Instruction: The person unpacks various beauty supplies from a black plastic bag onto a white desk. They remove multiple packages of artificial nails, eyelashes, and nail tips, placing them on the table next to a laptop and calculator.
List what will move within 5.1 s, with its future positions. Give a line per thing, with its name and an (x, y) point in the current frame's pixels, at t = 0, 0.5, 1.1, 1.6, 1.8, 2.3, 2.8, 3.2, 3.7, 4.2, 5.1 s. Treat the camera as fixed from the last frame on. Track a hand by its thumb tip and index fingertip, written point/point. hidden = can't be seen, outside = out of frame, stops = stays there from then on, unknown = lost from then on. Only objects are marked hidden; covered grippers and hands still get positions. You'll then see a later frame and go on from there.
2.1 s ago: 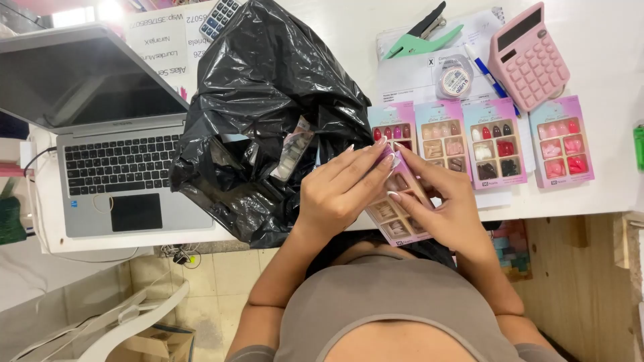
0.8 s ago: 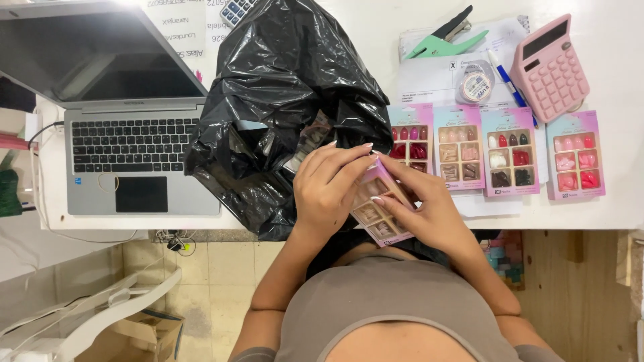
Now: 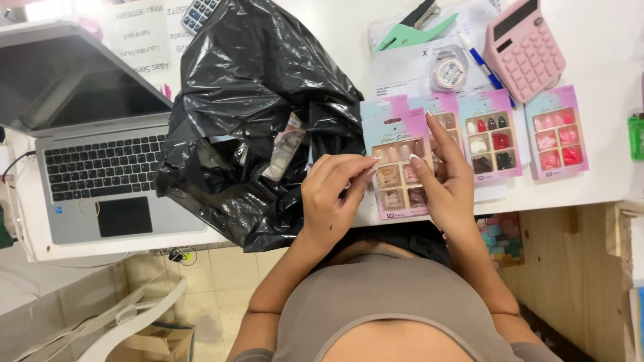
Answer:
black plastic bag: (257, 126) (257, 126) (257, 126) (257, 126) (257, 126) (257, 126) (257, 126) (257, 126) (257, 126) (263, 121) (269, 122)
nude press-on nail box: (399, 166) (442, 142) (438, 132) stops
left hand: (368, 166)/(375, 160) (424, 149)/(432, 136) (447, 149)/(447, 125) (510, 150)/(510, 130) (550, 142)/(550, 122) (568, 114)/(574, 98) (506, 84)/(512, 65) (501, 76)/(510, 60) (404, 125)/(413, 110) (288, 179)/(287, 166) (256, 187)/(266, 168)
right hand: (425, 158)/(438, 117) (466, 139)/(485, 108) (454, 163)/(458, 143) (552, 135)/(550, 135) (582, 133)/(591, 124) (571, 112)/(585, 101) (535, 61)/(538, 54) (509, 63)/(513, 70) (407, 120)/(397, 102) (302, 168)/(289, 151) (335, 187)/(311, 147)

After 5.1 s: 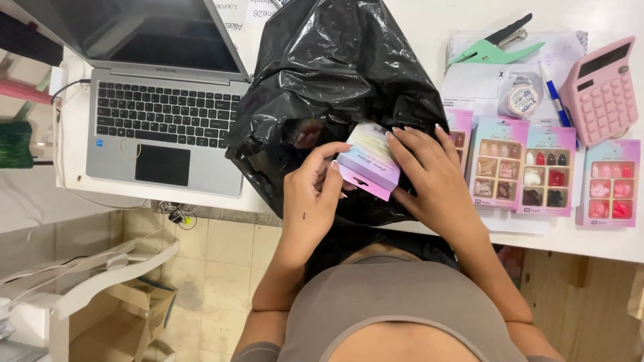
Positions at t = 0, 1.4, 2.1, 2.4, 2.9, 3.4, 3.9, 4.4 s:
nude press-on nail box: (369, 161) (458, 174) (526, 152) (507, 161) (508, 162) (541, 148) (510, 161) (503, 156)
left hand: (332, 165)/(346, 149) (425, 160)/(490, 160) (540, 183)/(530, 121) (515, 184)/(521, 136) (493, 183)/(511, 153) (522, 172)/(544, 139) (512, 187)/(516, 153) (508, 195)/(523, 170)
right hand: (393, 185)/(387, 139) (490, 197)/(512, 169) (597, 178)/(600, 140) (543, 173)/(564, 146) (508, 202)/(559, 142) (543, 183)/(609, 131) (517, 192)/(547, 147) (509, 185)/(517, 149)

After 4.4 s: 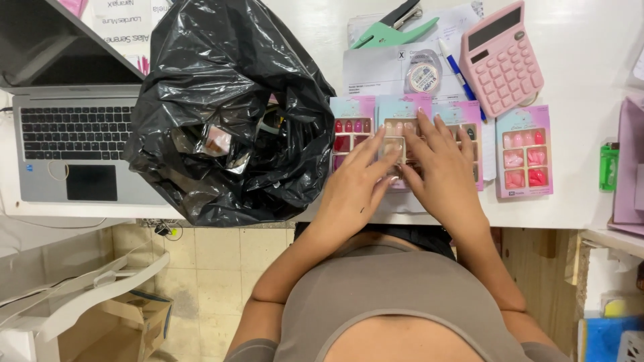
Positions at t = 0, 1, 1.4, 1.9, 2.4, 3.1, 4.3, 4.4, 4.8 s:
black plastic bag: (231, 113) (209, 95) (213, 86) (214, 84) (211, 103) (211, 103) (211, 103) (211, 103) (201, 104)
red and magenta press-on nail box: hidden (199, 79) (207, 83) (226, 83) (260, 129) (316, 93) (338, 137) stops
left hand: (390, 178)/(400, 151) (149, 95)/(134, 61) (196, 89)/(200, 63) (203, 78)/(209, 72) (203, 111)/(205, 85) (287, 102)/(272, 70) (309, 160)/(319, 129) (285, 158)/(298, 130) (155, 133)/(157, 84)
right hand: (404, 167)/(405, 131) (220, 130)/(189, 63) (220, 102)/(214, 45) (233, 110)/(226, 64) (286, 112)/(281, 95) (393, 136)/(407, 100) (324, 164)/(327, 122) (306, 158)/(303, 122) (206, 139)/(174, 119)

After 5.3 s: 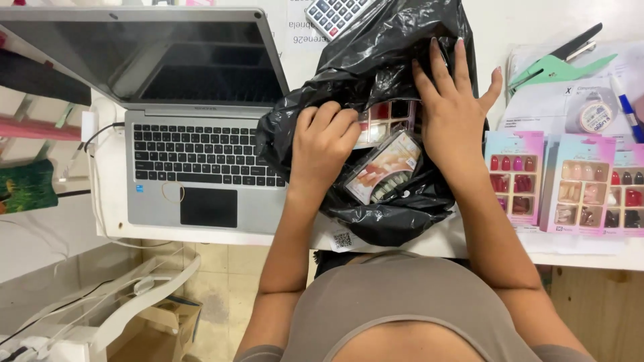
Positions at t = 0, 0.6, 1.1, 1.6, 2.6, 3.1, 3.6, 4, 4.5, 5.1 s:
black plastic bag: (377, 116) (377, 104) (377, 121) (377, 121) (377, 121) (377, 121) (377, 121) (377, 121) (377, 121) (386, 130)
white, red and black press-on nail box: (387, 121) (365, 119) (429, 159) (569, 210) outside outside (623, 186) outside (632, 191) (632, 191)
clear box of nail tips: (383, 169) (383, 169) (383, 169) (383, 169) (383, 169) (383, 169) (383, 169) (383, 169) (383, 169) (404, 174)
left hand: (349, 111)/(350, 134) (344, 102)/(351, 86) (402, 158)/(411, 134) (561, 234)/(565, 230) outside outside (634, 239)/outside (629, 195)/outside (479, 169)/(494, 145) (393, 206)/(398, 150)
right hand: (429, 96)/(415, 63) (361, 150)/(362, 93) (436, 169)/(446, 158) (564, 236)/(589, 210) outside outside outside (635, 179)/(643, 168) (506, 179)/(503, 161) (441, 204)/(437, 153)

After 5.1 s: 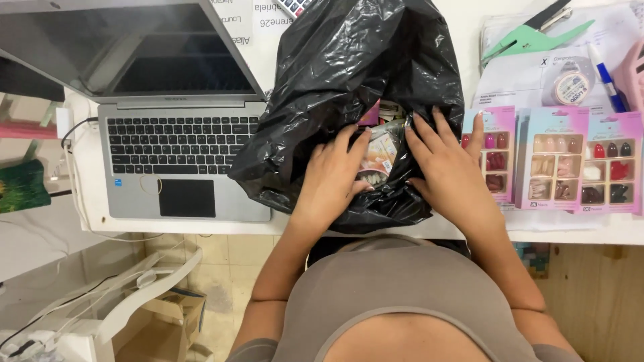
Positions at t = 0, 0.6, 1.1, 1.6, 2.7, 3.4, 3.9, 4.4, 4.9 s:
clear box of nail tips: (377, 156) (412, 161) (537, 172) outside outside outside outside outside outside
small white price sticker: hidden (437, 146) (587, 156) outside outside outside outside outside outside
left hand: (367, 188)/(368, 130) (402, 167)/(385, 133) (568, 206)/(540, 131) outside outside outside outside outside outside
right hand: (416, 185)/(408, 132) (442, 187)/(482, 128) (563, 196)/(582, 162) outside outside outside outside outside outside

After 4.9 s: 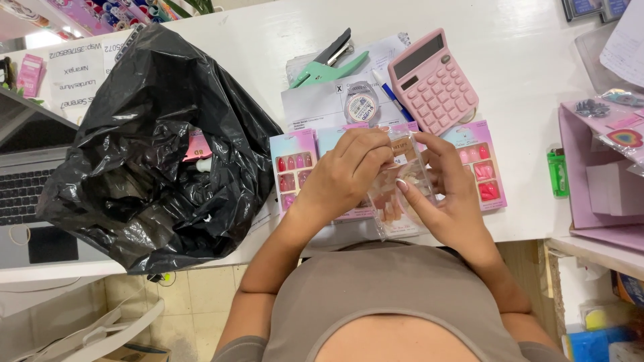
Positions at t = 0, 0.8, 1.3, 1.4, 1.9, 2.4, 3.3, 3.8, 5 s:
clear box of nail tips: (399, 186) (397, 193) (400, 186) (402, 182) (406, 173) (406, 175) (425, 161) (426, 189) (426, 201)
left hand: (391, 152)/(388, 148) (387, 156)/(396, 156) (367, 158)/(381, 154) (378, 148)/(387, 143) (354, 161)/(378, 168) (363, 172)/(361, 197) (409, 163)/(413, 131) (423, 201)/(415, 141) (425, 217)/(419, 159)
right hand: (401, 181)/(412, 132) (396, 185)/(400, 136) (403, 180)/(418, 129) (408, 177)/(423, 127) (420, 170)/(440, 122) (418, 172)/(436, 123) (441, 164)/(474, 113) (442, 170)/(470, 141) (442, 181)/(471, 157)

